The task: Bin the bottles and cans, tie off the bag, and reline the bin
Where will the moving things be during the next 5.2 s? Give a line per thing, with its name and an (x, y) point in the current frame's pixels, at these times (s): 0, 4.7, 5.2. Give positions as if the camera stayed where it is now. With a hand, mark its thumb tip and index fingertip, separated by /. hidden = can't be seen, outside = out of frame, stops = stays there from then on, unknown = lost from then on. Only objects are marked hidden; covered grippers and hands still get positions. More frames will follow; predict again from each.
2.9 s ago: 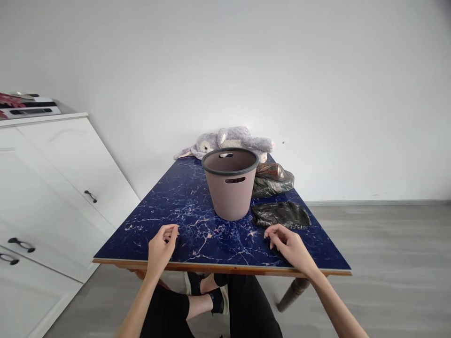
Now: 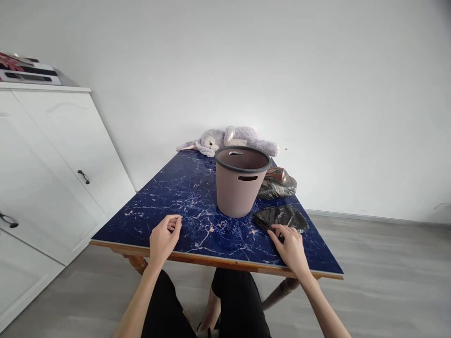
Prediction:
mauve plastic waste bin: (240, 182) (238, 228) (251, 234)
empty black bin liner: (280, 220) (313, 231) (296, 244)
left hand: (181, 219)/(181, 219) (242, 210)/(245, 214) (273, 261)/(263, 269)

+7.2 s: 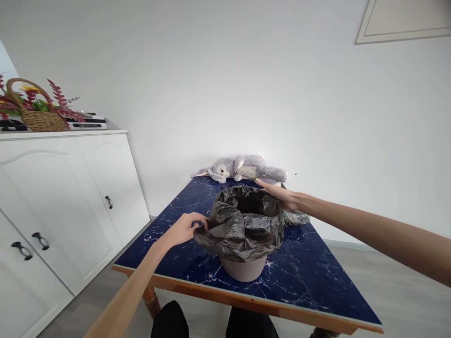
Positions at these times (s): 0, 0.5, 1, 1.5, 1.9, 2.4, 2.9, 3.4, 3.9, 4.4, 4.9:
mauve plastic waste bin: (245, 239) (251, 237) (287, 237) (325, 237) stops
empty black bin liner: (243, 223) (255, 223) (291, 223) (335, 223) stops
left hand: (199, 223)/(208, 226) (246, 259)/(219, 205) (205, 255)/(205, 240) (195, 252)/(196, 241) (195, 250)/(196, 243) (190, 248)/(193, 243) stops
right hand: (254, 180)/(246, 197) (274, 213)/(263, 201) unknown

